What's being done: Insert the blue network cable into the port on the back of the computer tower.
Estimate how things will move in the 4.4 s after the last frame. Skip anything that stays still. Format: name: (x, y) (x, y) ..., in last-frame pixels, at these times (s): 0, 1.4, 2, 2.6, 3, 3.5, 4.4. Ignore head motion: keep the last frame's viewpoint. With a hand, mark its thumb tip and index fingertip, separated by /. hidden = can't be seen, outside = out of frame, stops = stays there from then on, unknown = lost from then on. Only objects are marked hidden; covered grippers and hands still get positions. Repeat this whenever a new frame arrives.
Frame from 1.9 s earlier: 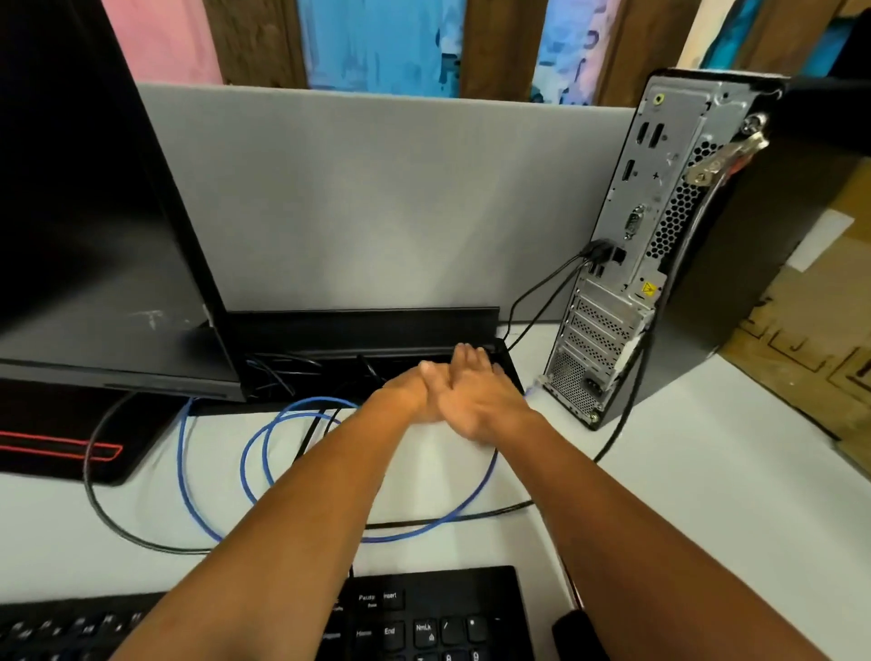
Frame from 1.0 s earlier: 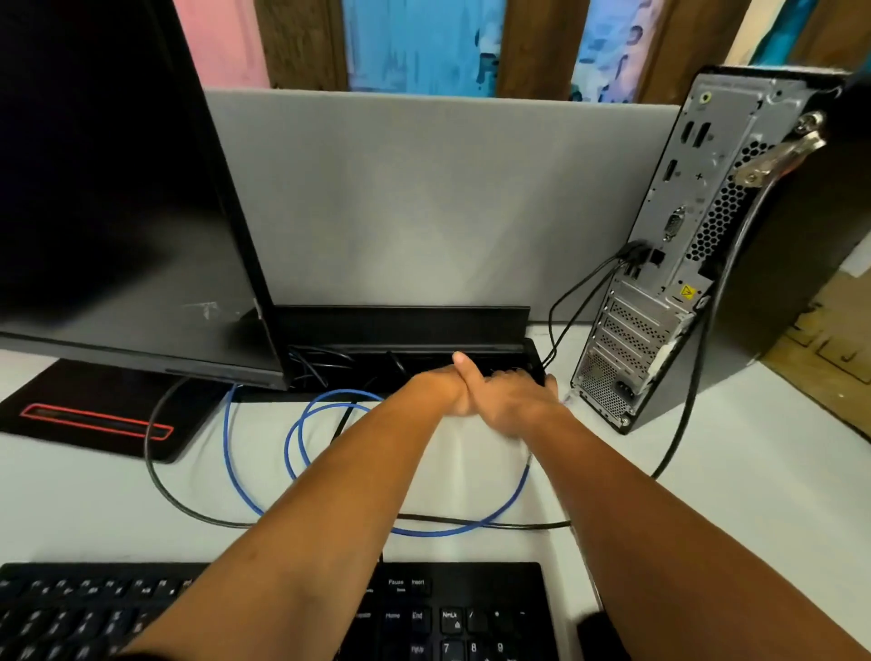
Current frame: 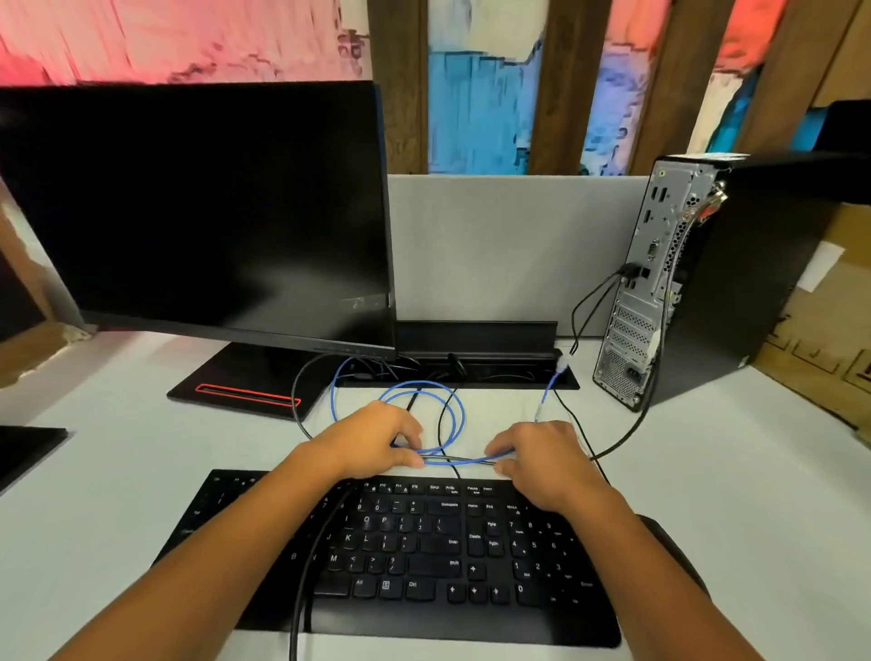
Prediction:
blue network cable: (442, 447) (531, 285) (488, 405) (421, 353) (429, 364) (437, 353) (446, 438)
left hand: (424, 462)/(417, 458) (515, 231)/(525, 250) (612, 265)/(610, 261) (610, 267)/(624, 277) (628, 272)/(629, 277) (636, 267)/(645, 271) (457, 376)/(471, 361)
right hand: (501, 452)/(487, 446) (584, 304)/(563, 279) (561, 324)/(545, 326) (652, 321)/(727, 275) (654, 328)/(723, 293) (656, 333)/(723, 294) (505, 352)/(473, 338)

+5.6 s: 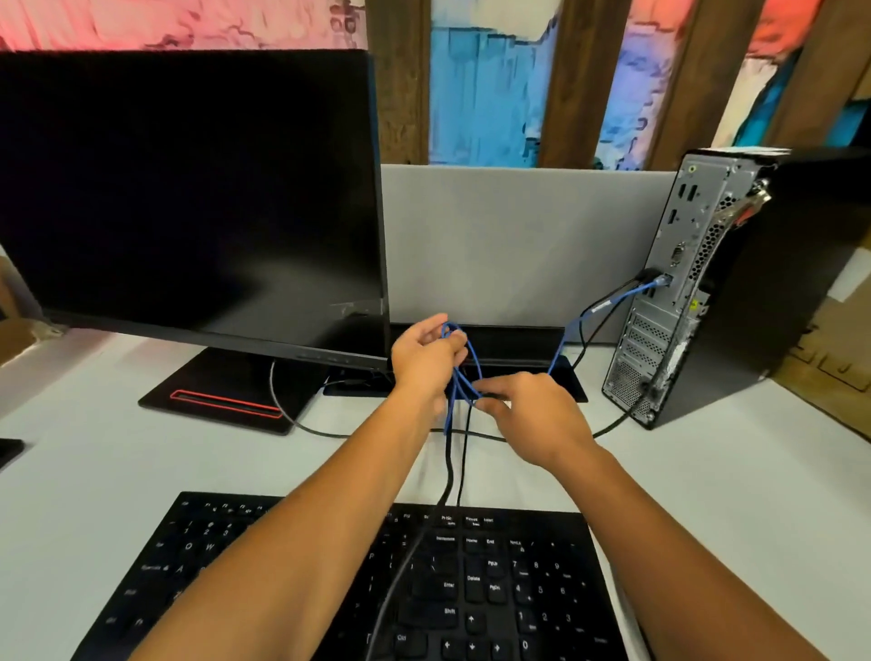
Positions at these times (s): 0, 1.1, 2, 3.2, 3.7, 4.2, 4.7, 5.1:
blue network cable: (463, 375) (468, 367) (459, 394) stops
black video cable with adapter: (433, 518) (433, 518) (390, 575) (496, 592) (557, 487) (528, 261) (497, 239) (502, 259)
left hand: (463, 339)/(450, 320) (436, 388)/(437, 340) (429, 432)/(434, 429) (464, 371)/(464, 353) (445, 379)/(451, 317) (430, 252)/(442, 241) (623, 155)/(642, 136) (639, 157)/(649, 195)
right hand: (478, 397)/(474, 381) (498, 384)/(488, 387) (446, 464)/(436, 434) (486, 347)/(478, 367) (495, 417)/(491, 416) (555, 325)/(542, 342) (581, 235)/(558, 243) (594, 246)/(568, 253)

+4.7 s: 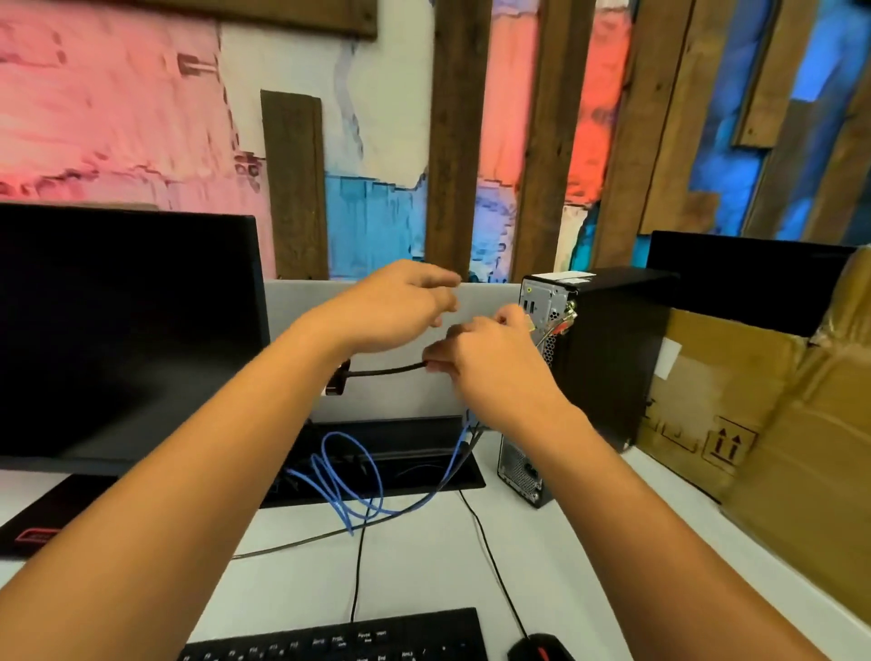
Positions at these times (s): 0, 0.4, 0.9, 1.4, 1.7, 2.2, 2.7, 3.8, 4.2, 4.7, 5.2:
blue network cable: (347, 491) (347, 491) (347, 491) (347, 491) (347, 491) (347, 491) (347, 491) (347, 491) (347, 491) (376, 445) (389, 438)
black video cable with adapter: (343, 376) (345, 394) (410, 428) (504, 315) (503, 313) (517, 308) (517, 302) (442, 418) (442, 418) (461, 414) (472, 419)
gray security lock cable: (327, 534) (327, 534) (327, 534) (327, 534) (327, 534) (327, 534) (327, 534) (427, 495) (488, 481) (489, 470) (492, 470)
left hand: (455, 297)/(471, 280) (476, 292)/(491, 317) (506, 291)/(505, 290) (522, 310)/(521, 307) (526, 307)/(522, 300) (533, 302)/(536, 301) (530, 307)/(533, 299) (320, 544)/(331, 486) (336, 501)/(375, 479) (382, 478)/(383, 482) (376, 475)/(356, 423)
right hand: (439, 351)/(424, 357) (450, 359)/(433, 365) (550, 287)/(535, 279) (559, 285)/(556, 278) (556, 288)/(557, 269) (557, 290)/(557, 273) (553, 289)/(559, 277) (464, 502)/(447, 501) (429, 510)/(412, 497) (378, 452)/(375, 448) (387, 480)/(382, 485)

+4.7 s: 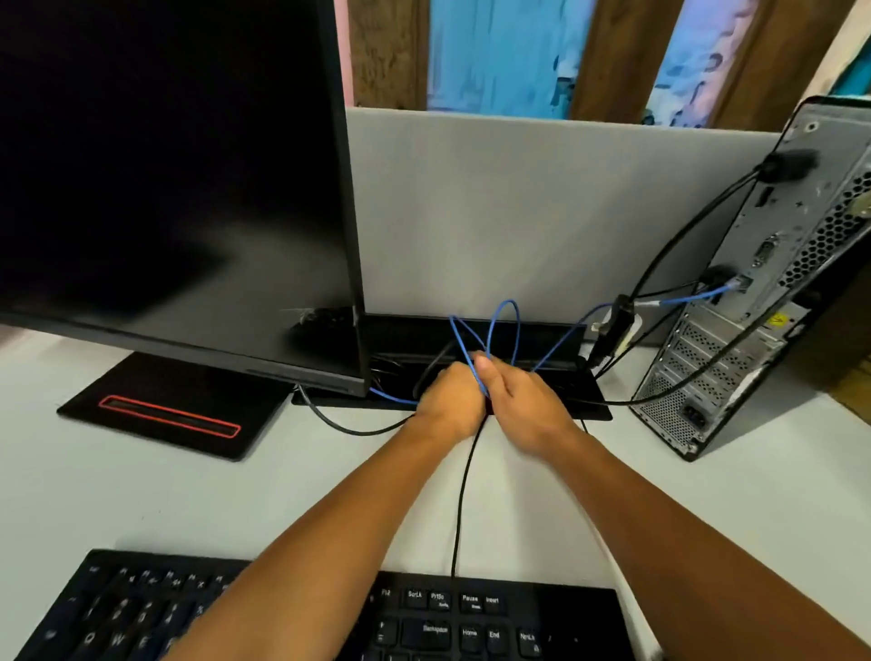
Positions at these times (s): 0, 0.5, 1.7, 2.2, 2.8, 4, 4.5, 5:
blue network cable: (483, 354) (508, 353) (571, 355) (563, 356) (551, 351) stops
gray security lock cable: (626, 402) (641, 409) (639, 355) (635, 360) (625, 386) (629, 346) (619, 305) (717, 298)
left hand: (480, 389)/(480, 392) (483, 394)/(459, 324) (452, 400)/(443, 413) (450, 399)/(436, 415) (327, 408)/(337, 404) (405, 375)/(387, 376) (419, 392)/(411, 394) (419, 402)/(414, 374)
right hand: (482, 361)/(474, 352) (486, 393)/(478, 396) (451, 384)/(448, 399) (451, 386)/(449, 395) (342, 325)/(330, 323) (467, 374)/(465, 378) (425, 387)/(437, 392) (431, 405)/(449, 380)

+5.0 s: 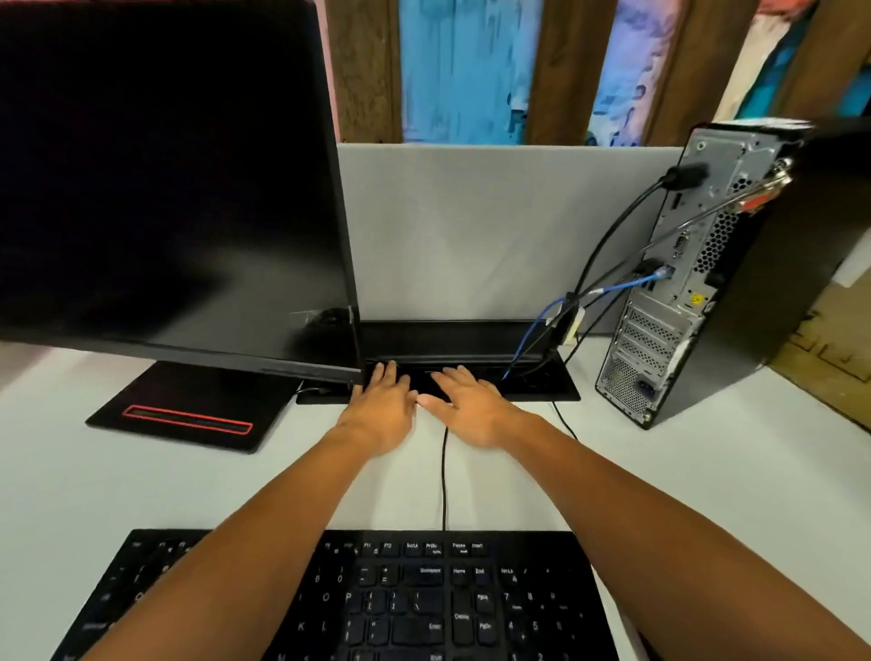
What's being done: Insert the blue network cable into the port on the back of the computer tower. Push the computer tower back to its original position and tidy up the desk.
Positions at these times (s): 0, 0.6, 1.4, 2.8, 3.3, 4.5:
black computer tower: (728, 266) (801, 284) (752, 254) (773, 292) stops
black keyboard: (347, 597) (347, 597) (347, 597) (336, 584) (349, 542) (353, 506)
black mouse with red wheel: hidden (677, 638) hidden outside (620, 562) (628, 518)
left hand: (410, 395)/(405, 373) (666, 416)/(619, 370) (639, 369)/(592, 293) outside/(337, 594) outside/(355, 558) (392, 551)/(364, 527)
right hand: (421, 395)/(436, 375) (712, 420)/(700, 416) (639, 372)/(686, 361) outside/(694, 618) (625, 586)/(618, 545) (561, 580)/(547, 555)

